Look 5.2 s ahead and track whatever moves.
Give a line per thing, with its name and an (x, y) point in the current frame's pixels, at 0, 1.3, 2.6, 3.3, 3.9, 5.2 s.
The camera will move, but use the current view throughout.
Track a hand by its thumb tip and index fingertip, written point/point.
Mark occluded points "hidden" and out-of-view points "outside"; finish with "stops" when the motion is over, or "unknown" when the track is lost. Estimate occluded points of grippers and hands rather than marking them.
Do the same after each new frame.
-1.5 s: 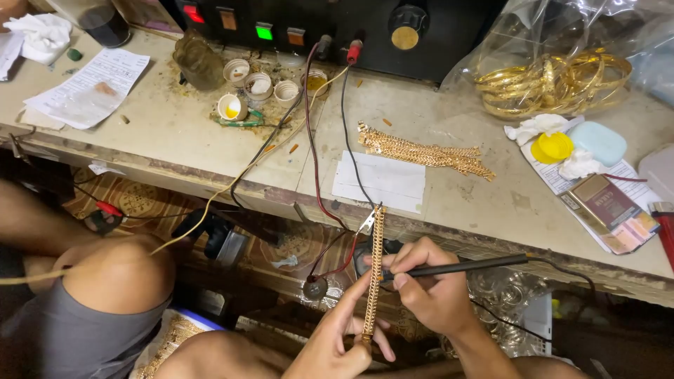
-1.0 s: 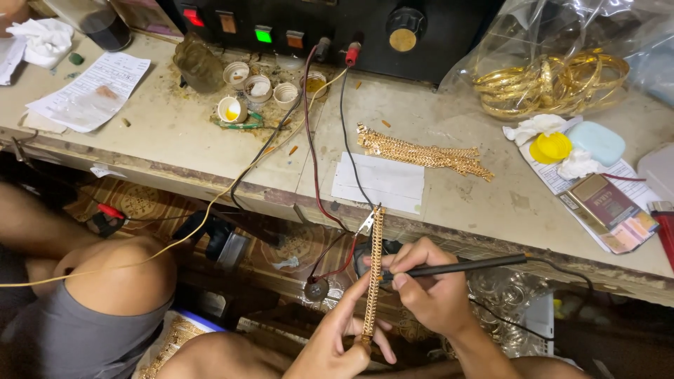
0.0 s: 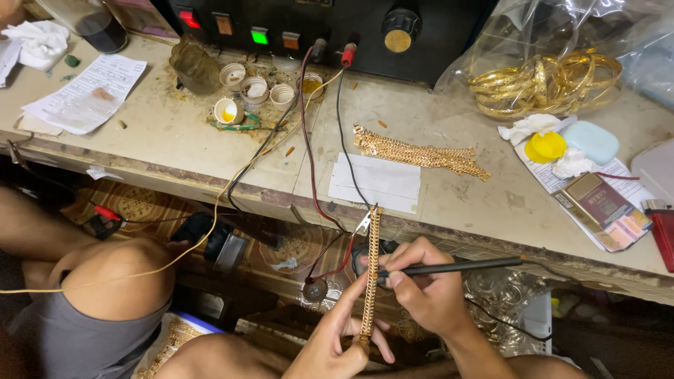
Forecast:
right hand: (391, 274)/(390, 274) (395, 267)/(394, 270) (394, 267)/(394, 268) (397, 262)/(397, 263) stops

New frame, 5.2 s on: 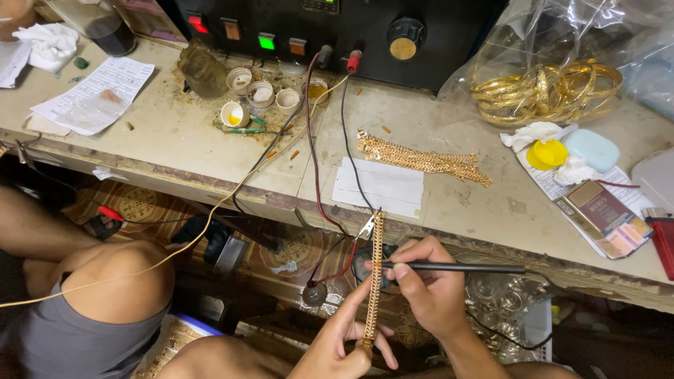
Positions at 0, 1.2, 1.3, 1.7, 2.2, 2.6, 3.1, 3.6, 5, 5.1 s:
left hand: (367, 350)/(377, 269) (377, 349)/(379, 270) (377, 346)/(378, 270) (383, 343)/(377, 271) (386, 341)/(377, 272) (379, 343)/(377, 270) (373, 348)/(377, 269) (383, 345)/(377, 271) stops

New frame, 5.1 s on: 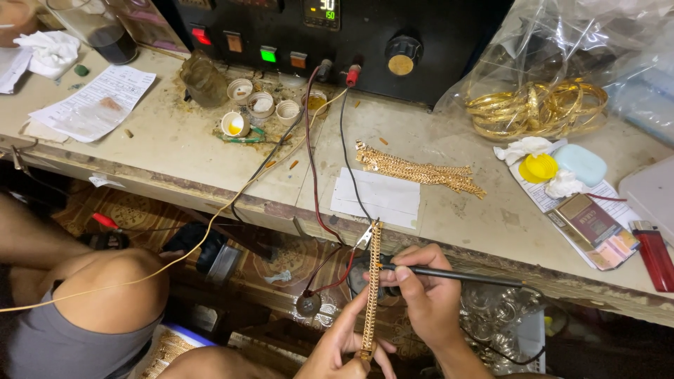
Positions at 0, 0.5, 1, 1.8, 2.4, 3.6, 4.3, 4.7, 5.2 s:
gold chain bracelet: (373, 290) (374, 289) (374, 289) (374, 290) (374, 289) (366, 274) (370, 288) (365, 288) (357, 284)
black wired plating pen: (451, 275) (451, 274) (449, 275) (450, 275) (450, 274) (432, 180) (245, 83) (241, 86) (393, 142)
left hand: (380, 355)/(375, 282) (382, 360)/(374, 283) (371, 359)/(376, 279) (378, 357)/(376, 281) (378, 358)/(374, 281) (227, 309)/(226, 308) outside outside unknown
right hand: (400, 268)/(398, 267) (399, 267)/(399, 265) (398, 267)/(397, 264) (394, 268)/(395, 262) (398, 268)/(399, 266) (413, 168)/(398, 156) (218, 96)/(231, 103) (212, 100)/(229, 107) (363, 139)/(346, 126)

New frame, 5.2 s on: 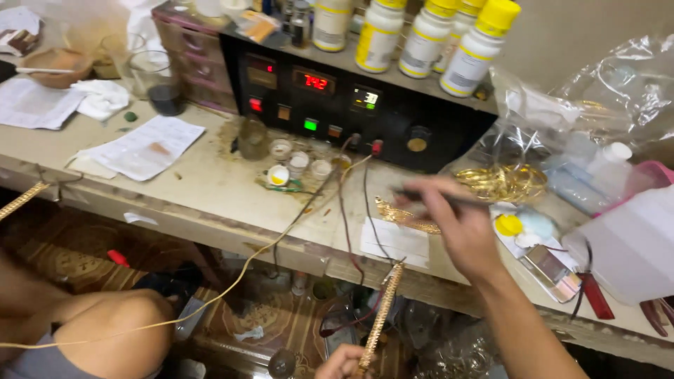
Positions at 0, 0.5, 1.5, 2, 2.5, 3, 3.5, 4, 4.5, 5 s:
black wired plating pen: (442, 200) (471, 283) (462, 283) stops
right hand: (422, 197)/(404, 187) (425, 285)/(420, 280) (416, 291)/(415, 288) stops

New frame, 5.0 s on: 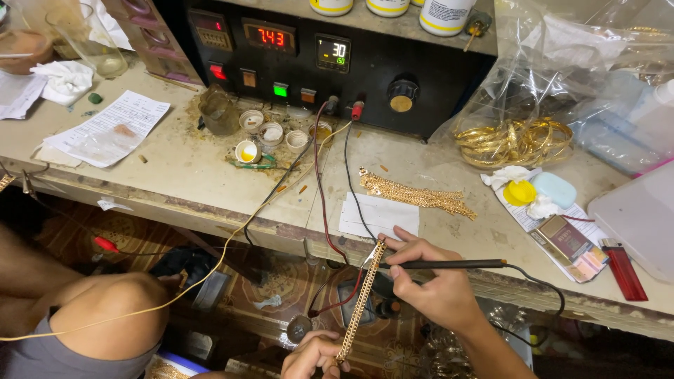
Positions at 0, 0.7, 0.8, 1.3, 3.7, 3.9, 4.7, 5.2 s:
gold chain bracelet: (361, 301) (362, 301) (361, 301) (362, 300) (350, 292) stops
black wired plating pen: (443, 264) (443, 264) (442, 265) (443, 264) outside (460, 270) (443, 265) (441, 265)
left hand: (337, 353)/(347, 363) (339, 353)/(346, 366) (340, 350)/(345, 367) (340, 352)/(345, 361) (323, 346)/(330, 347) (320, 347)/(329, 350) (310, 348)/(322, 359) (306, 349)/(321, 361)
right hand: (393, 271)/(389, 268) (392, 273)/(388, 266) (391, 274)/(389, 266) (393, 269)/(387, 265) (502, 362)/(441, 362) (436, 263)/(420, 235) (389, 262)/(388, 263) (388, 260)/(385, 260)

